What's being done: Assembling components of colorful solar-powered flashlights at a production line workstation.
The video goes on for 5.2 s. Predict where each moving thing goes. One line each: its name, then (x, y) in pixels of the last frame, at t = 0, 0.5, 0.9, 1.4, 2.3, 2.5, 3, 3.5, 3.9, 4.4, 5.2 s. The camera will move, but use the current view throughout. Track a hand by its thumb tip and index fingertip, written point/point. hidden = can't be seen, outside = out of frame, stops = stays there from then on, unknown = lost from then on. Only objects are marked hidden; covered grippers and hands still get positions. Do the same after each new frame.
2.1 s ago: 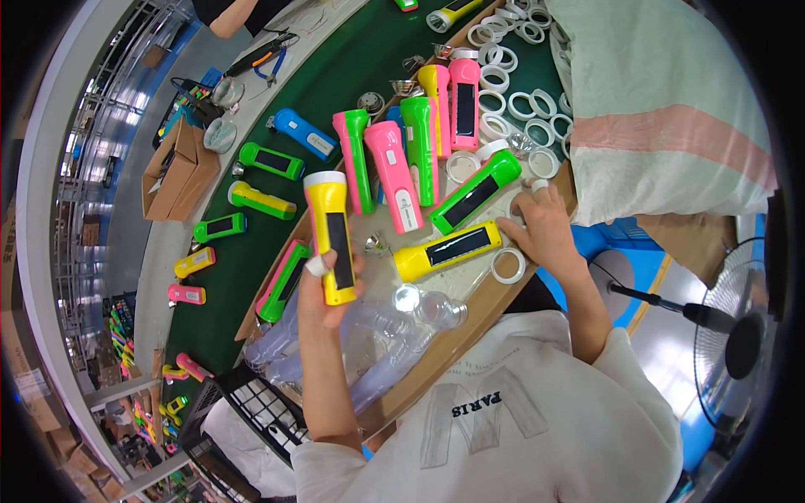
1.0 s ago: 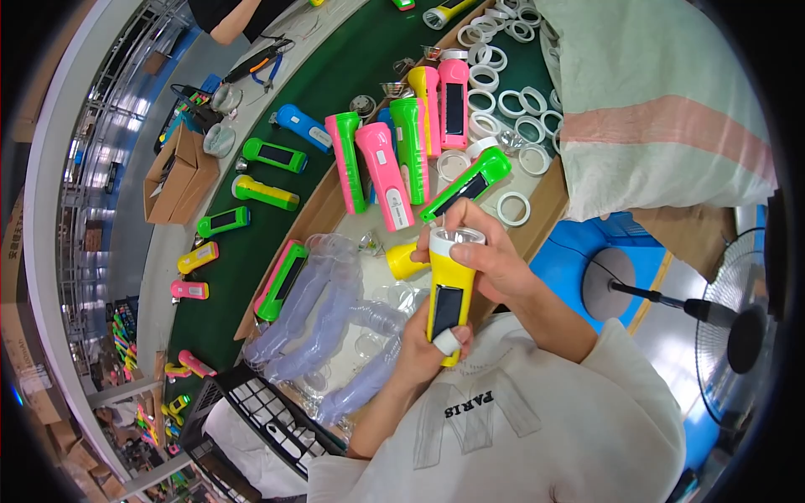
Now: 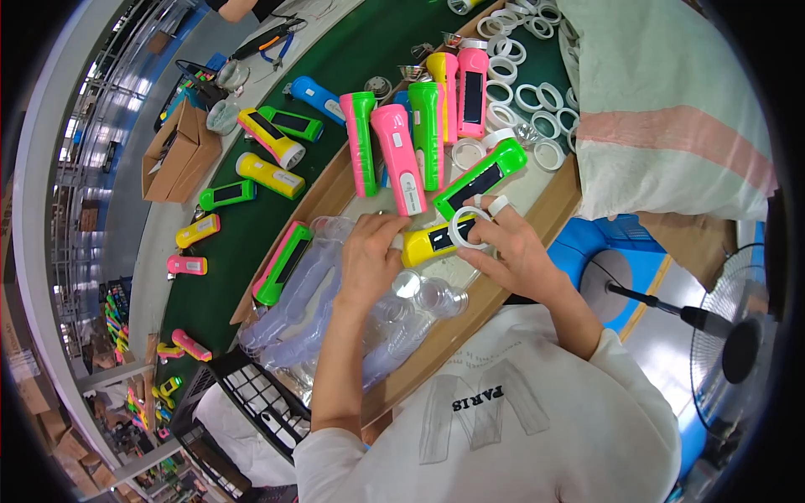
blue and green flashlight: (317, 98) (317, 98) (317, 98) (319, 83) (377, 269) (402, 299) (407, 312) (420, 310) (431, 288) (441, 278) (439, 298)
white plastic ring: (470, 228) (471, 233) (439, 240) (442, 239) (438, 229) (444, 225) (444, 235) (448, 251) (464, 246) (457, 239) (446, 230)
yellow solar flashlight: (440, 240) (445, 265) (460, 261) stops
left hand: (392, 244)/(406, 220) (411, 242)/(426, 217) (418, 230)/(415, 213) (350, 98)/(341, 83) (361, 334)/(354, 301) (375, 356)/(384, 325) (383, 363)/(387, 323) (399, 350)/(395, 306) (405, 330)/(415, 296) (417, 338)/(428, 299) (403, 306)/(450, 300)
right hand: (468, 254)/(480, 239) (464, 257)/(475, 237) (466, 212)/(434, 225) (469, 205)/(429, 222) (464, 203)/(423, 215) (472, 202)/(431, 207) (468, 215)/(433, 216) (462, 276)/(439, 236) (474, 244)/(448, 226) (466, 241)/(442, 228) (487, 222)/(445, 212)

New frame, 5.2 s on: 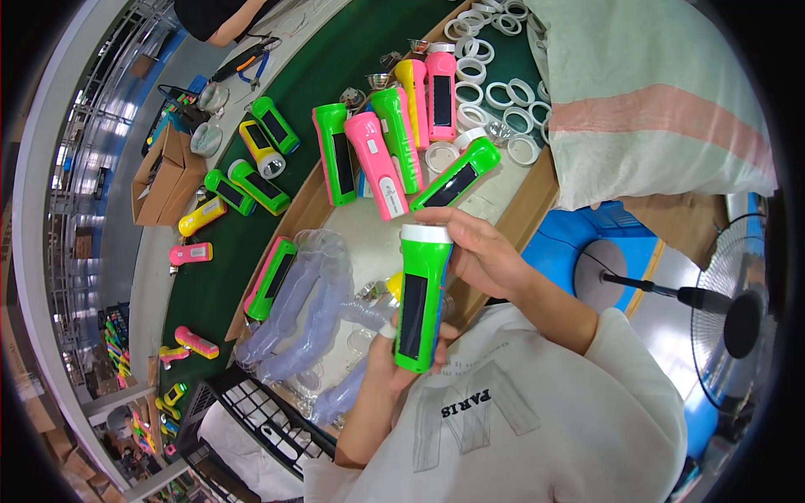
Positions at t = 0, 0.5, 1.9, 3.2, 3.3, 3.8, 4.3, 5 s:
blue and green flashlight: (421, 299) (436, 309) (335, 62) stops
blue and green flashlight: (274, 124) (274, 124) (274, 124) (274, 124) (274, 124) (294, 110) (339, 256) (354, 289)
white plastic ring: (426, 234) (438, 254) (332, 37) stops
white plastic ring: (493, 250) (493, 250) (467, 238) (410, 223) (405, 228) (423, 218) (415, 216) (425, 243)
clear plastic lens: hidden hidden hidden (410, 223) (405, 228) (423, 218) (415, 216) (425, 243)
left hand: (386, 310)/(433, 301) (437, 334)/(452, 305) (333, 262)/(340, 248) (300, 154)/(295, 144) (302, 122)/(300, 108) (269, 167)/(268, 154) (306, 333)/(314, 328) (313, 344)/(301, 333)
right hand: (457, 220)/(417, 215) (448, 242)/(412, 225) (472, 259)/(469, 238) (417, 255)/(396, 199) (413, 260)/(392, 204) (423, 251)/(415, 192) (414, 242)/(415, 176) (433, 274)/(424, 227)

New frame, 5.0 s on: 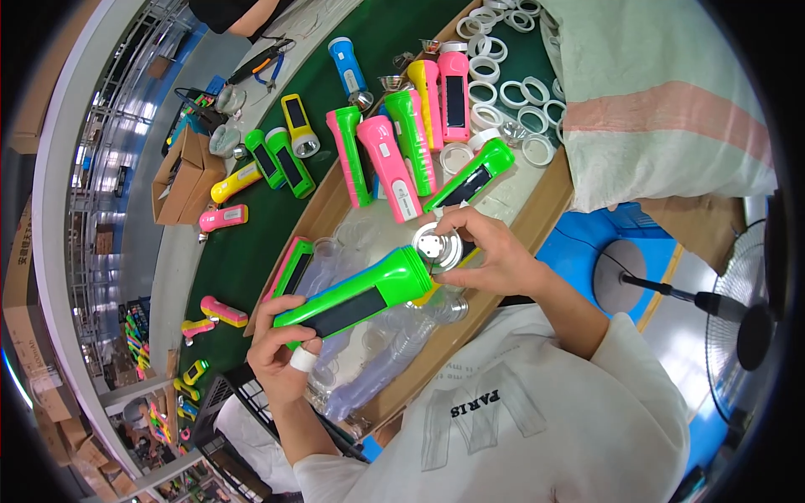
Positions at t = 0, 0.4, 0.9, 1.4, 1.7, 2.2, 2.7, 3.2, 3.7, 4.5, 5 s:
blue and green flashlight: (356, 298) (357, 296) (384, 293) (428, 310) (418, 323) (432, 344) (427, 295) (445, 285) (455, 252) (441, 340) (428, 276)
white plastic ring: (436, 246) (442, 248) (457, 264) (478, 279) (491, 289) hidden hidden hidden hidden (465, 254) (447, 222)
clear plastic lens: (436, 246) (441, 247) hidden hidden hidden hidden hidden hidden hidden (456, 257) (439, 220)
left hand: (325, 344)/(313, 334) (325, 340)/(309, 329) (361, 334)/(346, 313) (400, 355)/(412, 306) (415, 348)/(406, 298) (422, 375)/(428, 331) (425, 336)/(413, 293) (429, 321)/(426, 277) (446, 285)/(431, 251) (463, 385)/(483, 338) (456, 321)/(446, 289)
right hand: (444, 278)/(435, 231) (447, 281)/(428, 222) (455, 293)/(430, 238) (450, 268)/(430, 273) (466, 282)/(436, 265) (488, 381)/(454, 346) (463, 256)/(435, 254) (486, 229)/(461, 234) (472, 191)/(460, 213) (468, 261)/(460, 254) (458, 212)/(441, 211)

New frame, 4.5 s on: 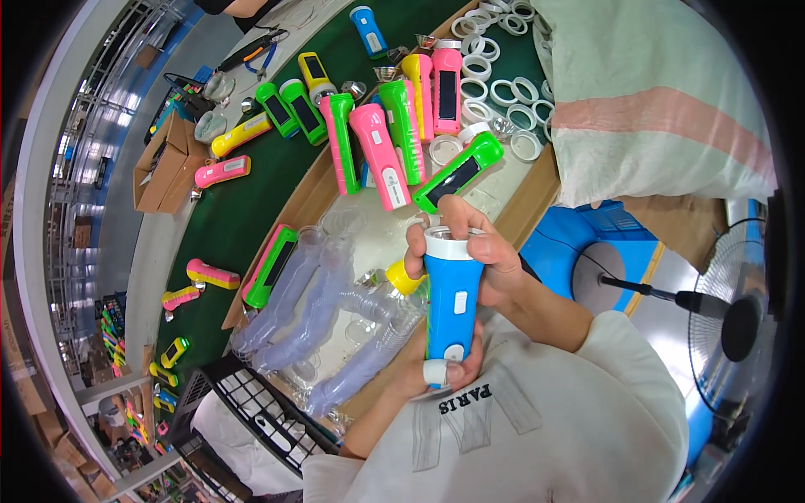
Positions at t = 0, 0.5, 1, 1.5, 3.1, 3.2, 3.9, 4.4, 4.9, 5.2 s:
blue and green flashlight: (452, 306) (428, 249) (265, 178) (273, 170) stops
blue and green flashlight: (277, 109) (277, 109) (277, 109) (277, 109) (287, 89) (296, 99) (286, 108) (317, 199) (333, 234) (375, 251)
white plastic ring: (454, 243) (432, 203) (336, 199) (242, 199) stops
white plastic ring: (445, 151) (445, 151) (445, 151) (450, 148) (427, 190) (432, 193) (441, 202) (406, 167) (427, 204) (456, 225)
clear plastic lens: (454, 235) (434, 203) hidden hidden hidden hidden hidden hidden hidden hidden
clear plastic lens: hidden hidden hidden (356, 220) (428, 196) (432, 198) (439, 204) (405, 168) (426, 206) (453, 227)
left hand: (458, 370)/(476, 323) (446, 308)/(436, 276) (280, 216)/(288, 206) (363, 233)/(347, 206) (291, 132)/(301, 114) (289, 142)/(289, 130) (278, 132)/(268, 120) (268, 251)/(267, 218) (288, 295)/(279, 244) (318, 317)/(315, 261)
right hand: (468, 238)/(457, 234) (454, 195)/(436, 195) (448, 213)/(454, 194) (443, 174)/(452, 162) (423, 237)/(418, 167) (428, 236)/(423, 168) (436, 237)/(437, 170) (400, 198)/(409, 127) (428, 240)/(422, 185) (455, 255)/(439, 197)

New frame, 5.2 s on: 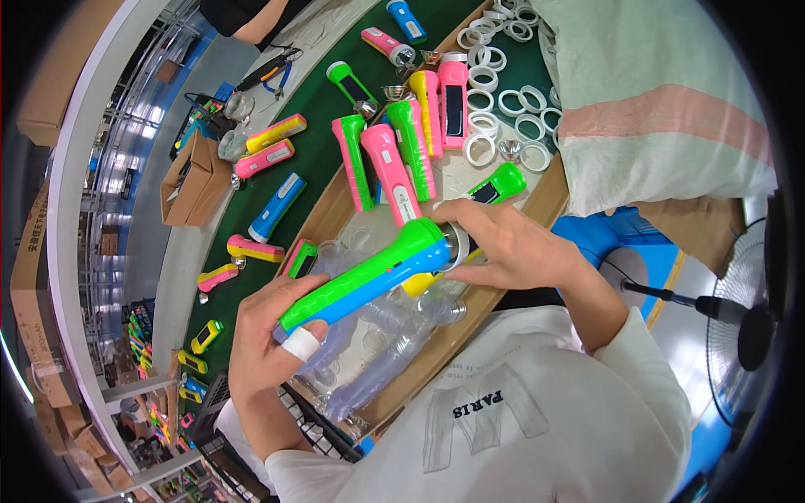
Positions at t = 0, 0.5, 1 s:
blue and green flashlight: (366, 277) (422, 295) (436, 251)
left hand: (325, 332)/(322, 282) (411, 332)/(421, 288) (415, 304)/(425, 266)
right hand: (456, 272)/(438, 218) (456, 246)/(434, 242) (457, 196)/(435, 204)

